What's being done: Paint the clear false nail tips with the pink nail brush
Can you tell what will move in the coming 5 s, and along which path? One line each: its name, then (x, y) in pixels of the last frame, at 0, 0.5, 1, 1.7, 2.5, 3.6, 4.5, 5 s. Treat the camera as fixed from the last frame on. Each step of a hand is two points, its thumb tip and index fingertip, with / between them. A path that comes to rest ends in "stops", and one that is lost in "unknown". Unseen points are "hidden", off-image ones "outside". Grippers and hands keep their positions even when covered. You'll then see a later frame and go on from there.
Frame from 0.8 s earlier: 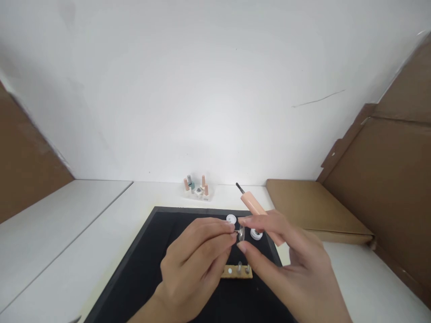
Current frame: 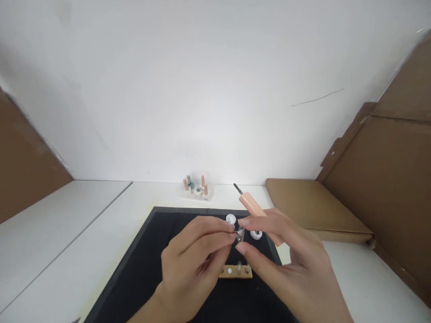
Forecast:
pink nail brush: (259, 215) (266, 209) (350, 231) (385, 232) (241, 259) (255, 269) (246, 265) (247, 265)
clear false nail tip on metal stand: (240, 234) (232, 225) (232, 226) (239, 293) (229, 309) (231, 288) stops
wooden nail tip holder strip: (231, 272) (231, 272) (231, 272) (231, 272) (231, 272) (231, 293) stops
left hand: (240, 232)/(254, 244) (240, 233)/(242, 233) (268, 251)/(261, 240) outside/(289, 317) outside (263, 304)/(257, 292) (253, 291)/(250, 284) (258, 310)/(264, 310)
right hand: (259, 240)/(257, 231) (264, 235)/(262, 225) (343, 260)/(346, 254) (399, 260)/(399, 261) (254, 272)/(248, 261) (268, 283)/(262, 272) (257, 276)/(253, 267) (259, 277)/(254, 267)

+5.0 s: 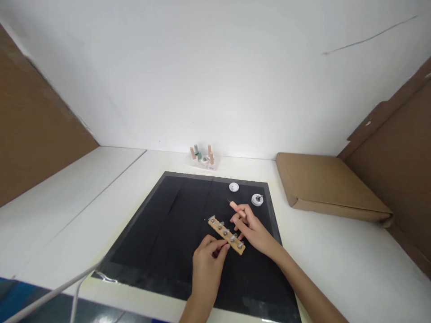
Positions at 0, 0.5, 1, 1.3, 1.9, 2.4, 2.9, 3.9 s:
pink nail brush: (236, 208) (235, 207) (235, 207) (235, 207) (228, 168) outside (236, 75) (229, 92)
clear false nail tip on metal stand: (234, 238) (232, 235) (233, 234) (232, 238) (169, 172) (229, 88) (222, 106) (220, 116)
left hand: (242, 242)/(247, 243) (243, 238)/(249, 237) (244, 236)/(252, 238) (245, 237)/(252, 240) (195, 165)/(200, 176) (243, 88)/(259, 76) (229, 113)/(235, 110) (225, 122)/(231, 120)
right hand: (246, 217)/(244, 212) (245, 216)/(242, 211) (244, 216)/(242, 210) (245, 215)/(243, 211) (256, 176)/(252, 180) unknown

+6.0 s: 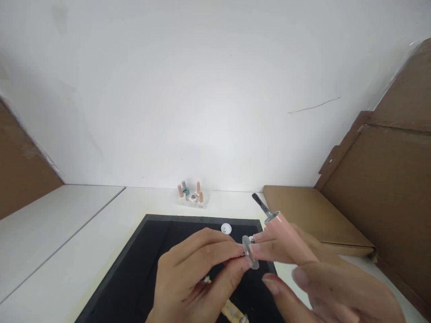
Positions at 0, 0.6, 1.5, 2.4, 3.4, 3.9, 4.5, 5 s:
pink nail brush: (296, 247) (286, 241) (270, 223) (254, 235) (258, 234) (259, 234) (260, 230) (302, 233)
clear false nail tip on metal stand: (250, 252) (245, 248) (238, 239) (243, 243) (246, 241) (247, 241) (244, 240) (245, 251)
left hand: (254, 254)/(265, 258) (252, 248)/(263, 252) (264, 240)/(260, 245) (261, 252)/(261, 253) (268, 249)/(264, 253) (267, 249)/(264, 253) (268, 249)/(264, 253) (267, 262)/(258, 261)
right hand: (287, 261)/(290, 285) (285, 273)/(303, 284) (279, 223)/(286, 232) (264, 239)/(264, 237) (269, 240)/(269, 238) (270, 240)/(270, 238) (271, 230)/(274, 236) (325, 240)/(311, 230)

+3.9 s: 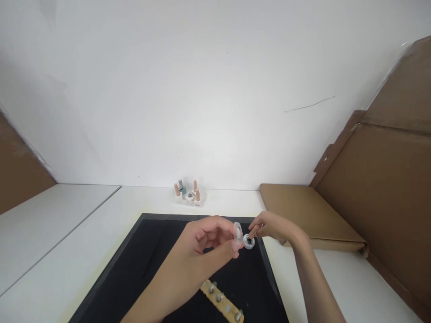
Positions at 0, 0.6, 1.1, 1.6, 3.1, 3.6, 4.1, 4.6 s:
pink nail brush: (254, 230) (254, 225) (293, 224) (292, 264) (302, 278) (309, 267) (308, 280) (310, 288)
clear false nail tip on metal stand: (238, 234) (236, 233) (236, 243) (234, 255) (233, 267) (227, 272) (231, 267) (232, 262)
left hand: (259, 241)/(256, 245) (259, 241)/(255, 245) (257, 254)/(249, 253) (259, 268)/(243, 274) (249, 260)/(255, 269) (246, 268)/(242, 275) (254, 266)/(251, 270) (249, 255)/(249, 263)
right hand: (265, 235)/(265, 234) (265, 225)/(268, 231) (316, 230)/(302, 220) (320, 275)/(314, 268) (323, 285)/(308, 264) (328, 271)/(315, 256) (330, 298)/(312, 268) (324, 302)/(309, 270)

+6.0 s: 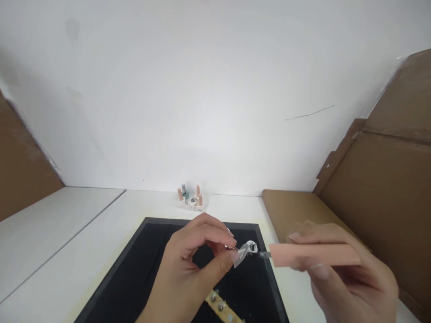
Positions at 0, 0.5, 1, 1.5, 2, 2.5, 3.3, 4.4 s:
pink nail brush: (306, 255) (298, 254) (297, 259) (309, 256) (303, 267) (310, 265) (312, 266) (306, 271)
clear false nail tip on metal stand: (240, 255) (246, 261) (248, 258) (244, 257) (247, 260) (248, 263) (244, 261) (246, 259)
left hand: (249, 247)/(256, 252) (251, 249)/(263, 256) (253, 247)/(263, 255) (251, 250)/(263, 255) (250, 253)/(267, 252) (254, 252)/(268, 252) (254, 254)/(266, 254) (252, 249)/(269, 250)
right hand: (320, 257)/(310, 248) (308, 252)/(303, 246) (311, 259)/(303, 250) (323, 262)/(311, 246) (321, 274)/(307, 266) (323, 273)/(308, 268) (328, 270)/(317, 268) (322, 286)/(309, 277)

